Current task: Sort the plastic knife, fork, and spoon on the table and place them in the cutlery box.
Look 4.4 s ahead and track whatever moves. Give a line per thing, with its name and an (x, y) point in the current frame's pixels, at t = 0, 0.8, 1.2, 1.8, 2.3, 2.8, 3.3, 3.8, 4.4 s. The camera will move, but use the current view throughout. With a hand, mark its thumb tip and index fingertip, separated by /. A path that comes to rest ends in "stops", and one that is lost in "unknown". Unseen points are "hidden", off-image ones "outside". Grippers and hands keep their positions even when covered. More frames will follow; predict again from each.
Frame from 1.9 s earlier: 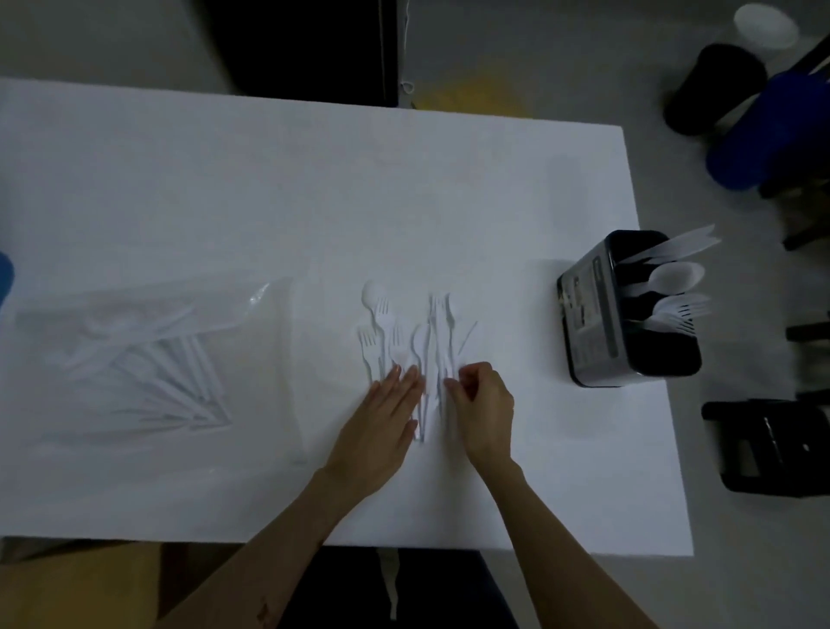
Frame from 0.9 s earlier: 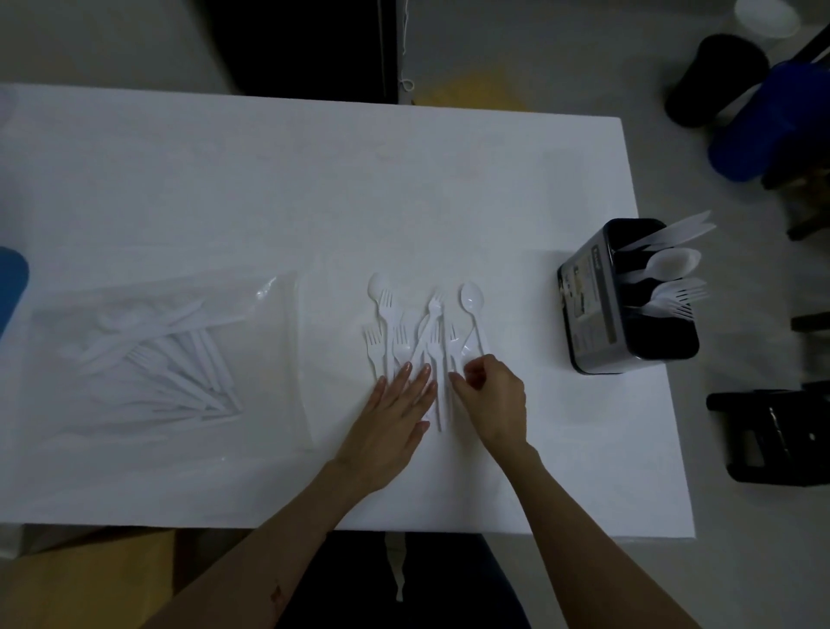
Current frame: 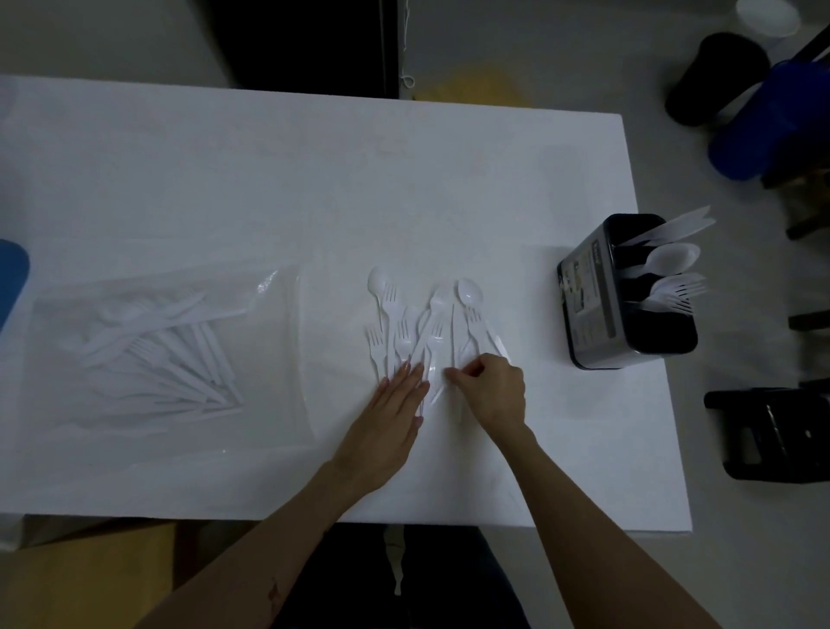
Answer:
white plastic spoon: (425, 347) (425, 347) (425, 347) (425, 347) (425, 347) (441, 353) (444, 347) stops
white plastic fork: (428, 322) (428, 322) (428, 322) (428, 322) (428, 322) (446, 324) stops
white plastic fork: (432, 364) (432, 364) (432, 364) (432, 364) (430, 362) (442, 363) (455, 363) (467, 364) (467, 364)
white plastic knife: hidden (416, 372) (403, 367) (411, 371) (391, 384) (385, 384) (377, 386) (382, 386) (394, 382)
white plastic knife: (453, 340) (453, 369) (453, 374) (435, 389) (391, 385) (387, 385) (378, 387) (383, 387) (395, 383)
left hand: (418, 413)/(424, 378) (416, 337)/(418, 349) (402, 347)/(414, 357) (424, 360)/(428, 356) (392, 354)/(399, 355) (382, 357)/(393, 357) (375, 358)/(382, 357) (382, 357)/(390, 357) (393, 353)/(398, 347)
right hand: (448, 367)/(462, 378) (457, 365)/(467, 381) (452, 367)/(461, 383) (437, 385)/(433, 382) (420, 370)/(438, 376) (458, 364)/(466, 370) (435, 363)/(446, 365) (444, 367)/(447, 371) (423, 370)/(434, 369)

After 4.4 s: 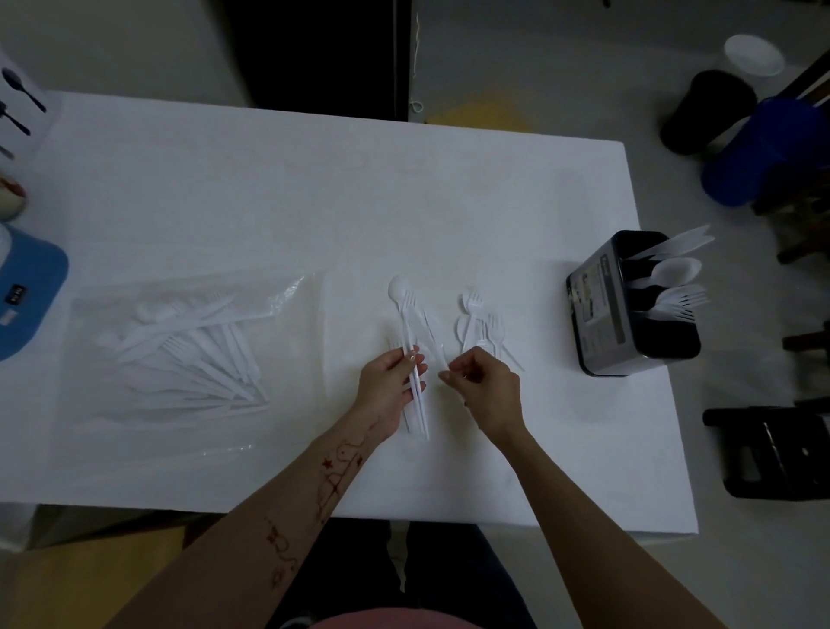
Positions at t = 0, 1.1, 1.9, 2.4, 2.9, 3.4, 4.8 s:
white plastic fork: (424, 369) (424, 369) (425, 370) (457, 359) stops
white plastic knife: (416, 383) (398, 383) (386, 380) (382, 382) (386, 383) (393, 384) (373, 380)
white plastic knife: (419, 383) (400, 383) (389, 380) (384, 382) (389, 383) (396, 384) (376, 379)
white plastic knife: (438, 354) (401, 381) (390, 379) (386, 381) (390, 382) (397, 383) (378, 378)
white plastic knife: hidden (448, 356) (393, 376) (388, 379) (393, 381) (400, 381) (380, 378)
white plastic knife: hidden hidden hidden (449, 340) (450, 343) (440, 340) (382, 376)
left hand: (416, 356)/(419, 350) (394, 356)/(404, 357) (380, 359)/(388, 355) (378, 362)/(386, 359) (382, 363)/(391, 359) (391, 359)/(402, 359) (370, 355)/(382, 358)
right hand: (443, 372)/(454, 372) (456, 375)/(462, 379) (427, 374)/(436, 375) (459, 370)/(469, 369) (458, 364)/(468, 369) (448, 364)/(453, 369) (414, 358)/(421, 362)

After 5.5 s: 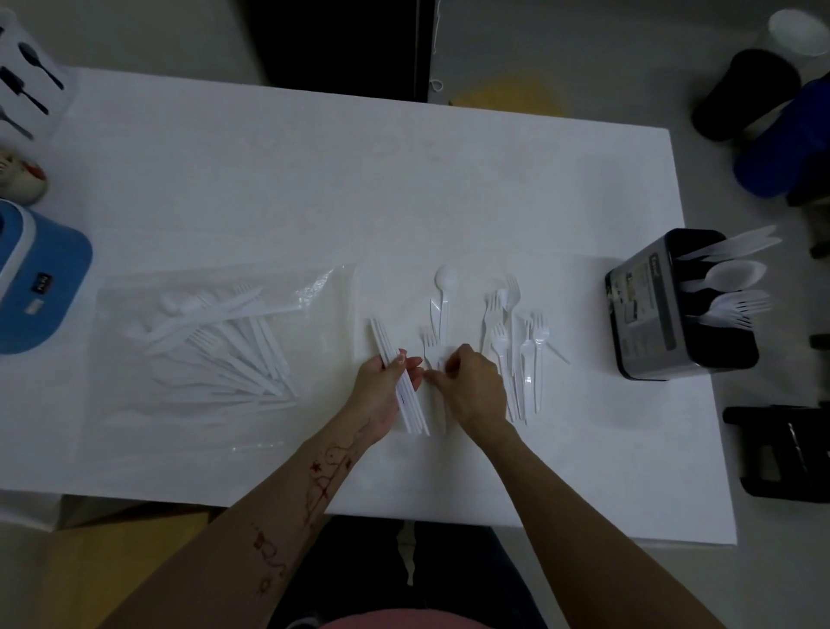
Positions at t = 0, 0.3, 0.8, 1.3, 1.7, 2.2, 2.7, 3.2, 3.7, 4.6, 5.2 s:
white plastic fork: (432, 371) (474, 363) stops
white plastic knife: (394, 379) (393, 379) (392, 379) (400, 368) (406, 368) (438, 378) (603, 291) (812, 179) (801, 171) (720, 237) (720, 237)
white plastic knife: (397, 379) (395, 379) (394, 379) (402, 368) (410, 368) (438, 377) (601, 291) (805, 181) (795, 172) hidden hidden
white plastic knife: (399, 377) (397, 378) (397, 378) (405, 366) (412, 368) (438, 377) (601, 291) (805, 181) (795, 172) hidden hidden
white plastic knife: (401, 377) (398, 378) (398, 378) (406, 366) (414, 368) (438, 377) (601, 291) (805, 181) (795, 172) hidden hidden
white plastic knife: (403, 376) (401, 377) (401, 377) (409, 366) (417, 368) (438, 377) (598, 290) (797, 182) (786, 174) hidden hidden
white plastic knife: (437, 340) (437, 340) (428, 343) (430, 367) (425, 370) (438, 378) (604, 291) (814, 179) (802, 171) hidden hidden
left hand: (403, 358)/(409, 356) (402, 358)/(409, 356) (402, 358)/(409, 355) (409, 347)/(419, 348) (415, 346)/(425, 348) (457, 355)/(466, 349) (608, 294)/(614, 301) (822, 195)/(809, 195) (796, 183)/(784, 184) (661, 247)/(670, 224) (485, 397)/(483, 370)
right hand: (426, 368)/(448, 367) (473, 356)/(479, 366) (443, 366)/(456, 368) (434, 378)/(444, 386) (434, 377)/(439, 382) (468, 319)/(477, 306) (635, 257)/(632, 255) outside outside (795, 193)/(796, 177) (537, 367)/(548, 366)

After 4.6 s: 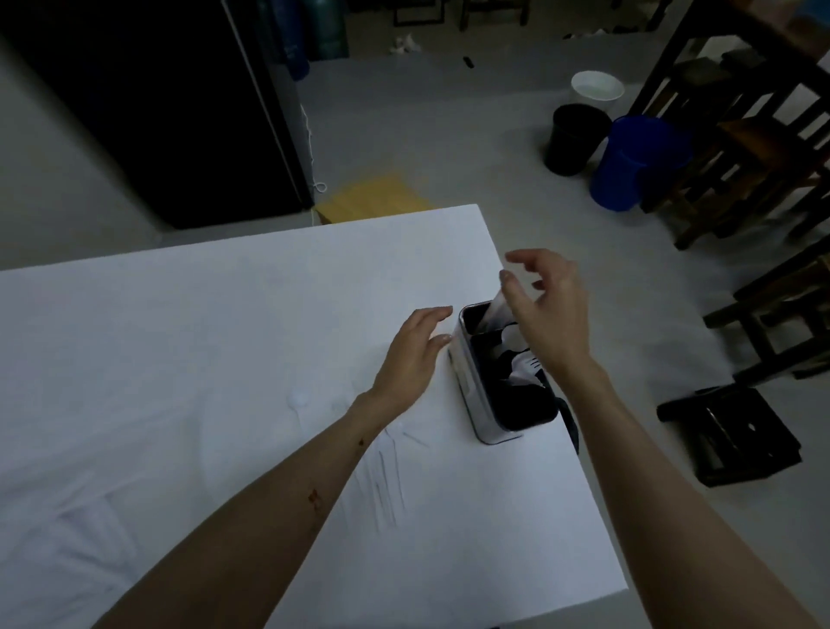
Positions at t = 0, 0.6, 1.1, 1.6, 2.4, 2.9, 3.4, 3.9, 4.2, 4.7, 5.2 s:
white plastic spoon: (378, 427) (378, 427) (378, 427) (378, 427) (378, 427) (378, 427) (395, 426) (401, 433) (369, 428) (290, 479) (249, 505)
white plastic spoon: hidden (375, 471) (375, 471) (375, 471) (386, 442) (319, 472) (323, 481) (324, 481) (321, 477) (295, 475) (256, 502)
white plastic fork: (398, 448) (398, 448) (398, 450) (396, 453) (393, 462) stops
left hand: (443, 333)/(448, 309) (342, 516)/(346, 481) (346, 520)/(361, 477) (323, 520)/(328, 487) (305, 485)/(311, 467) (290, 459)/(300, 460) (304, 468)/(318, 463) (310, 466)/(319, 462) (308, 465)/(316, 459) (273, 471)/(279, 459) (232, 495)/(249, 487)
right hand: (506, 276)/(507, 260) (394, 464)/(403, 460) (392, 469)/(395, 466) (394, 463)/(400, 450) (372, 452)/(380, 459) (404, 428)/(401, 420) (421, 438)/(421, 440) (414, 455)/(417, 455) (377, 453)/(384, 452) (310, 486)/(319, 490) (293, 423)/(312, 418)

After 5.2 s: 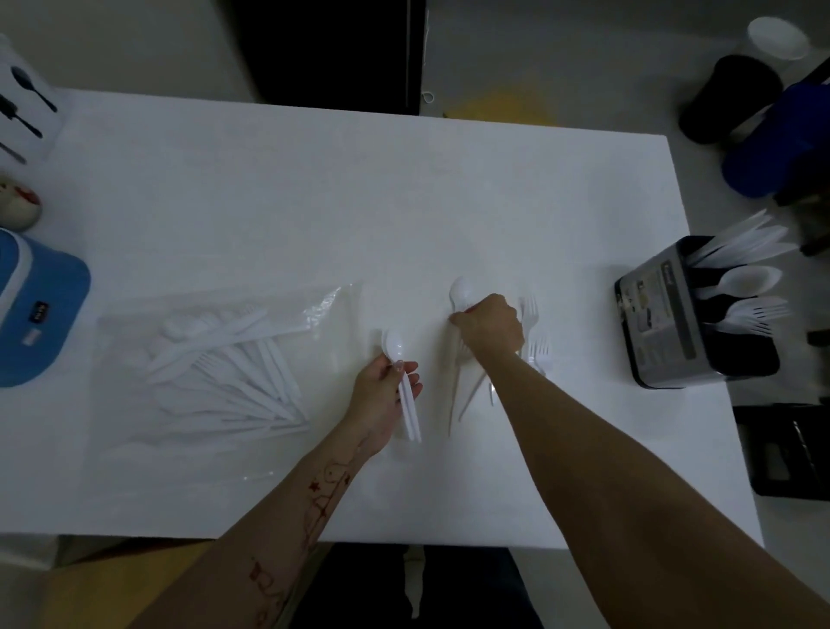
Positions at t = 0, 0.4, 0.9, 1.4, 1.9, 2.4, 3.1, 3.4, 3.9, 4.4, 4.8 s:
white plastic spoon: (458, 319) (447, 348) (452, 377) (452, 363) (529, 324) (754, 245) (722, 290) stops
white plastic spoon: (403, 380) (411, 372) (445, 380) (445, 361) (526, 323) (750, 245) (721, 290) stops
white plastic spoon: (401, 380) (409, 372) (441, 378) (440, 362) (523, 323) (744, 245) (719, 290) stops
white plastic fork: (543, 383) (543, 383) (543, 383) (543, 383) (543, 383) (543, 383) (543, 383) (543, 383) (539, 384) (531, 383) (508, 376)
left hand: (400, 365)/(411, 363) (409, 357)/(420, 356) (447, 358)/(457, 364) (446, 353)/(458, 355) (552, 318)/(550, 310) (807, 235)/(801, 230) (695, 281)/(711, 249) (538, 329)/(537, 315) (474, 398)/(465, 389) (476, 391)/(462, 387) (476, 378)/(459, 376)
right hand: (456, 315)/(471, 316) (442, 346)/(454, 351) (470, 372)/(470, 379) (474, 380)/(483, 373) (551, 371)/(553, 350) (814, 282)/(819, 266) (815, 284)/(813, 271) (637, 318)/(635, 305) (541, 382)/(549, 389) (531, 373)/(535, 382) (513, 366)/(515, 373)

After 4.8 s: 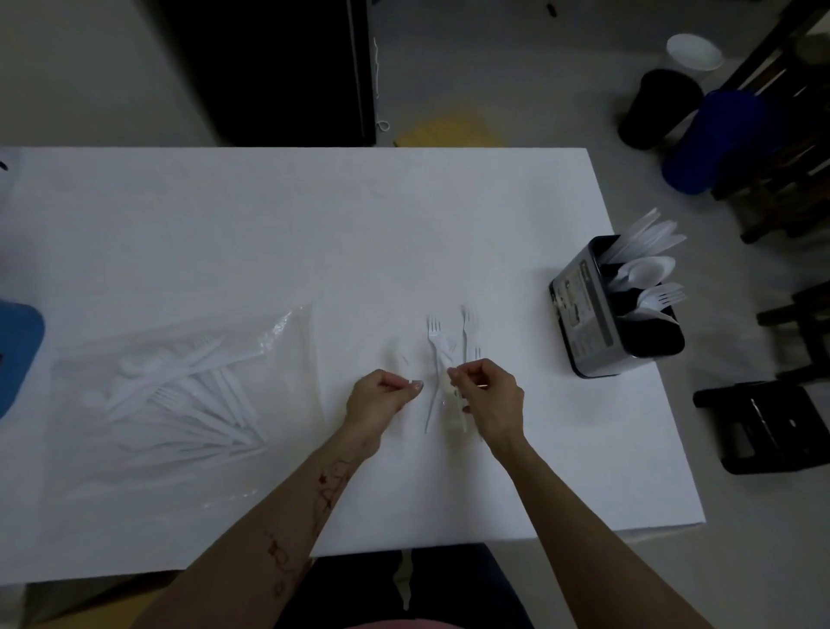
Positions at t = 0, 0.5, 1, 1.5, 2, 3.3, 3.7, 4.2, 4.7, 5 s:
white plastic fork: (453, 379) (436, 383) (429, 371) (423, 378) (424, 379) (427, 379) (416, 380) (409, 404) (413, 396) (411, 389)
white plastic fork: (409, 386) (419, 388) (414, 382) (410, 377) (408, 375) (413, 384) (411, 379) (405, 405) (410, 399) (409, 391)
white plastic fork: (436, 386) (436, 386) (436, 386) (436, 386) (436, 386) (436, 386) (436, 386) (444, 380) (424, 391) (412, 385)
left hand: (422, 384)/(407, 384) (419, 379)/(419, 376) (413, 379)/(420, 371) (414, 359)/(420, 363) (413, 370)/(416, 373) (382, 361)/(397, 358) (387, 356)/(397, 351) (388, 349)/(396, 365) (377, 355)/(400, 358) (380, 347)/(399, 353)
right hand: (454, 369)/(458, 376) (440, 383)/(437, 383) (443, 385)/(435, 378) (429, 390)/(426, 380) (436, 384)/(432, 382) (435, 384)/(435, 383) (434, 385)/(428, 382) (438, 381)/(448, 389) (425, 392)/(427, 397) (423, 398)/(421, 387)

